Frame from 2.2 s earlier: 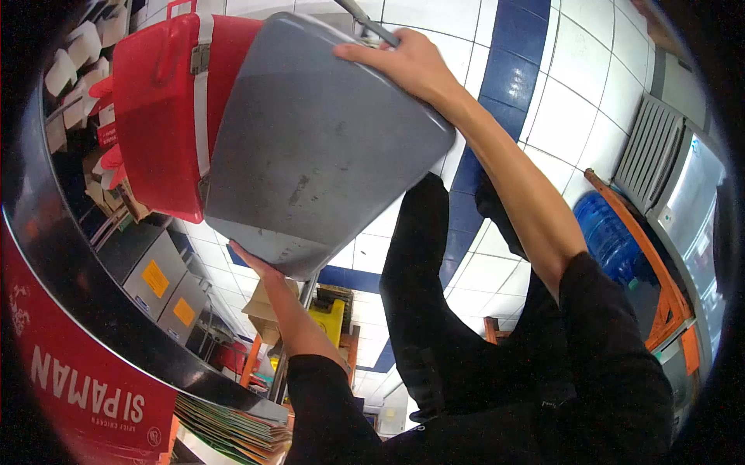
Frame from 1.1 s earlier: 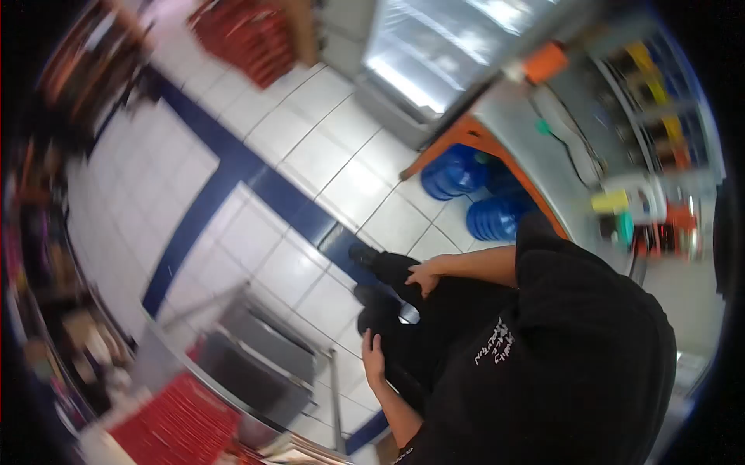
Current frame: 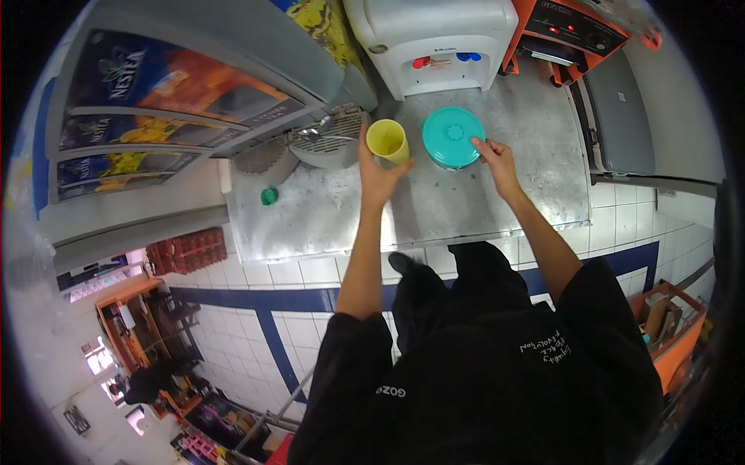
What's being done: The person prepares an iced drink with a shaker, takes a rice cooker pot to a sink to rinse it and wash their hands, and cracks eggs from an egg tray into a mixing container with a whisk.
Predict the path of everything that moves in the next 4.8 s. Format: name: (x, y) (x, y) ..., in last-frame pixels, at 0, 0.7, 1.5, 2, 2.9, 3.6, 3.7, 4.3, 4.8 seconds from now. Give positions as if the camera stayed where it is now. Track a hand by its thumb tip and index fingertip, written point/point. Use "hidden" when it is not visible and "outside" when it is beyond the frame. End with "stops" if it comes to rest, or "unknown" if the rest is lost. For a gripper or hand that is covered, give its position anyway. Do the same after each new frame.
yellow plastic cup: (388, 143) (425, 181) (434, 202) (442, 191) (609, 455) hidden hidden hidden hidden
teal plastic pitcher: (453, 149) (482, 186) (492, 202) (504, 198) hidden hidden hidden hidden hidden
round teal pitcher lid: (453, 136) (473, 178) (474, 201) (489, 189) hidden hidden hidden hidden hidden
left hand: (409, 155)/(369, 125) (429, 195)/(413, 163) (444, 215)/(427, 185) (452, 206)/(435, 175) unknown
right hand: (473, 140)/(486, 159) (492, 175)/(519, 186) (482, 202)/(507, 200) (511, 185)/(529, 199) (468, 149)/(470, 152) (526, 211)/(536, 192) stops

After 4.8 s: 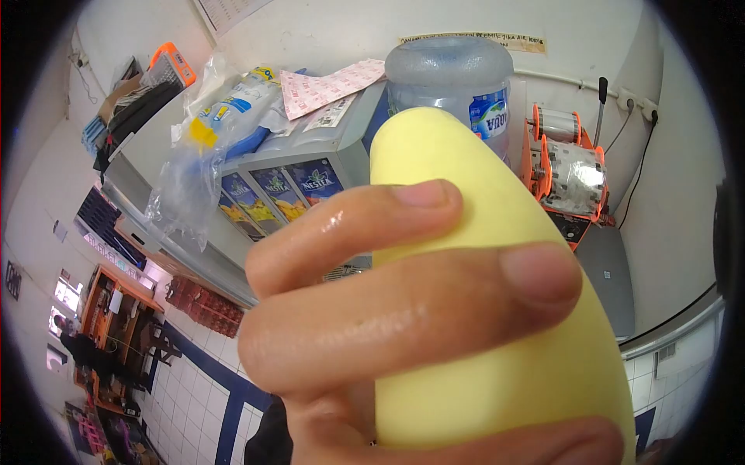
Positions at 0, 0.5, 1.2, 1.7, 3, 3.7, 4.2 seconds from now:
yellow plastic cup: hidden hidden hidden hidden (376, 387) (431, 318) (433, 314)
right hand: (496, 373)/(511, 358) (497, 373)/(510, 360) (497, 371)/(511, 357) (504, 368)/(518, 355) (497, 325)/(509, 325) (504, 311)/(510, 304) (506, 311)/(510, 303)

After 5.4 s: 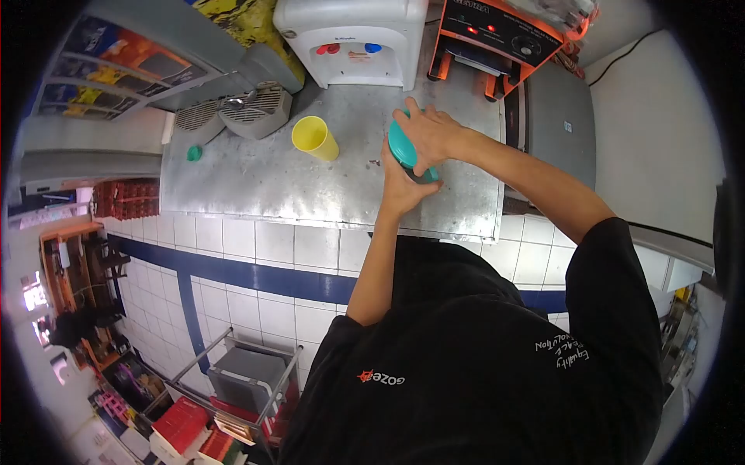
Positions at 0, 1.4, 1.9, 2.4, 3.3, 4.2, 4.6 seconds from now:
teal plastic pitcher: (413, 157) (418, 141) stops
round teal pitcher lid: (404, 142) (451, 114) (470, 195) (480, 183) stops
grey ice cooler with hinged lid: (559, 134) (559, 134) (559, 134) (559, 129) (560, 132) (581, 137) (571, 136)
left hand: (442, 183)/(387, 132) (431, 186)/(377, 132) (418, 230)/(401, 206) (548, 184)/(525, 155) (551, 162)/(528, 153) (662, 204)/(656, 173) (661, 202)/(656, 176)
right hand: (425, 170)/(402, 118) (450, 144)/(434, 81) (484, 216)/(496, 183) (583, 186)/(591, 188) (585, 207)/(583, 202) (528, 152)/(527, 147) (524, 152)/(521, 146)

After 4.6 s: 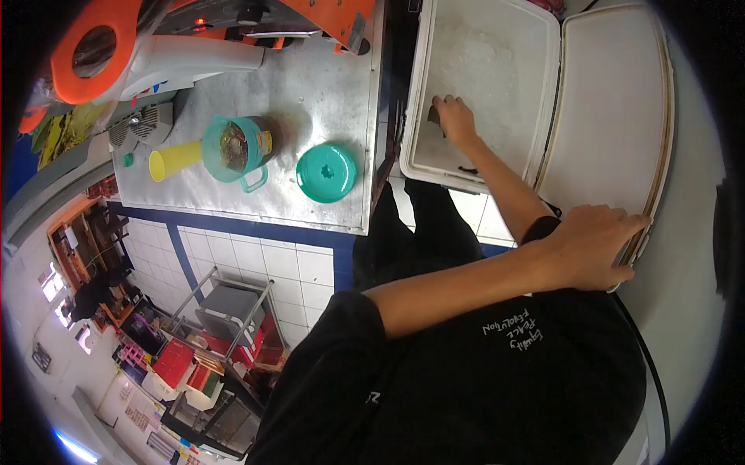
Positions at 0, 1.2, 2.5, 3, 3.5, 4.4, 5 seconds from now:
grey ice cooler with hinged lid: (495, 99) (482, 85) stops
metal scoop cup: (436, 114) (452, 127) (183, 173) (409, 96) (446, 116) (469, 121) (234, 140)
left hand: (625, 276)/(640, 220) (386, 259)/(380, 239) (292, 276)/(289, 270) (310, 289)/(308, 282) (334, 309)/(323, 296) (350, 297)/(343, 287) (336, 279)/(332, 271)
right hand: (442, 110)/(439, 101) (452, 113)/(448, 109) (200, 129)/(200, 120) (448, 71)/(439, 61) (447, 100)/(445, 95) (471, 104)/(474, 101) (250, 95)/(254, 86)

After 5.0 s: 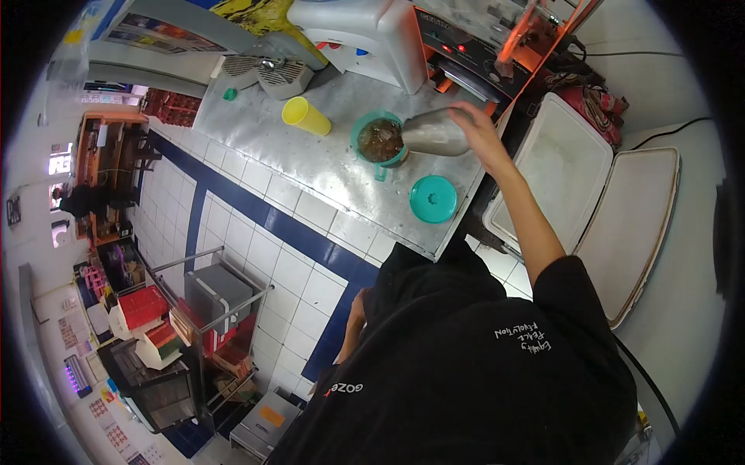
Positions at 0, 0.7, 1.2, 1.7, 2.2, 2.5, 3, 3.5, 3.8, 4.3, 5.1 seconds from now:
teal plastic pitcher: (380, 139) (380, 139) (380, 139) (380, 139) (380, 139) (375, 138) (375, 140) (370, 139) (366, 134) (368, 139) (341, 133)
round teal pitcher lid: (433, 199) (433, 199) (441, 204) (386, 177) (361, 134) (371, 131) (368, 131) (371, 131) (369, 133) (368, 138) (342, 130)
grey ice cooler with hinged lid: (553, 174) (553, 174) (553, 174) (555, 186) (549, 212) stops
metal scoop cup: (435, 133) (535, 198) (535, 198) hidden hidden hidden hidden hidden hidden hidden hidden
left hand: (375, 297)/(372, 289) (432, 224)/(422, 185) (458, 227)/(433, 177) (384, 190)/(372, 142) (338, 133)/(350, 133) (356, 158)/(353, 139) (356, 156)/(353, 143) (353, 147)/(351, 121) (354, 157)/(349, 130) (348, 166)/(350, 135) (306, 240)/(315, 216)
right hand: (449, 113)/(448, 109) (538, 205)/(546, 197) (641, 248)/(661, 233) (513, 192)/(531, 170) (357, 136)/(368, 125) (366, 129)/(378, 122) (363, 134)/(373, 123) (364, 136)/(374, 125) (363, 141)/(371, 125) (354, 153)/(375, 114) (317, 147)/(345, 124)

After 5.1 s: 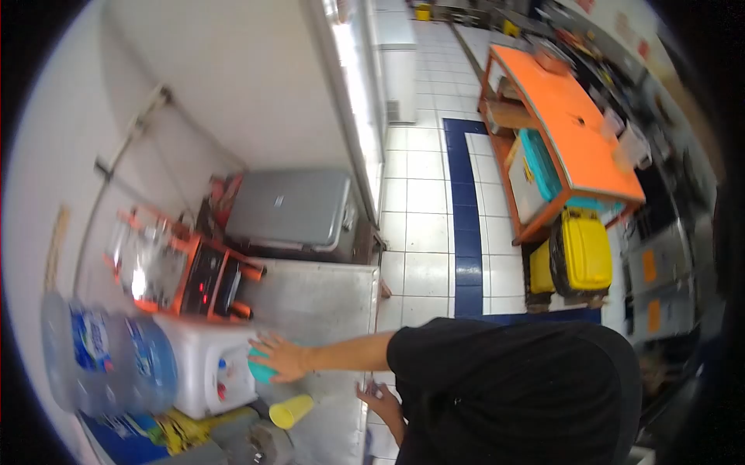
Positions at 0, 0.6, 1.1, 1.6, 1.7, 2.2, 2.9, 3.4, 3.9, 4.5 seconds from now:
large clear jug with whisk: hidden (630, 150) (630, 150) (630, 150) (630, 150) (630, 150) (615, 145) (594, 116) (534, 51) (488, 20)
small clear measuring jug: hidden (610, 125) (610, 125) (610, 125) (610, 125) (610, 125) (613, 124) (571, 84) (544, 71) (544, 71)
left hand: (382, 387)/(357, 384) (463, 305)/(450, 298) (446, 308)/(440, 303) (439, 171)/(432, 167) (452, 158)/(446, 156) (506, 135)/(502, 135) (609, 117)/(615, 117) (568, 77)/(568, 76) (531, 47)/(536, 45) (435, 43)/(431, 43)
right hand: (275, 380)/(251, 357) (636, 343)/(630, 348) (511, 384)/(504, 386) (543, 235)/(540, 239) (562, 213)/(559, 216) (650, 149)/(656, 159) (628, 147)/(630, 150) (607, 117)/(609, 119) (546, 47)/(547, 47) (501, 15)/(502, 16)

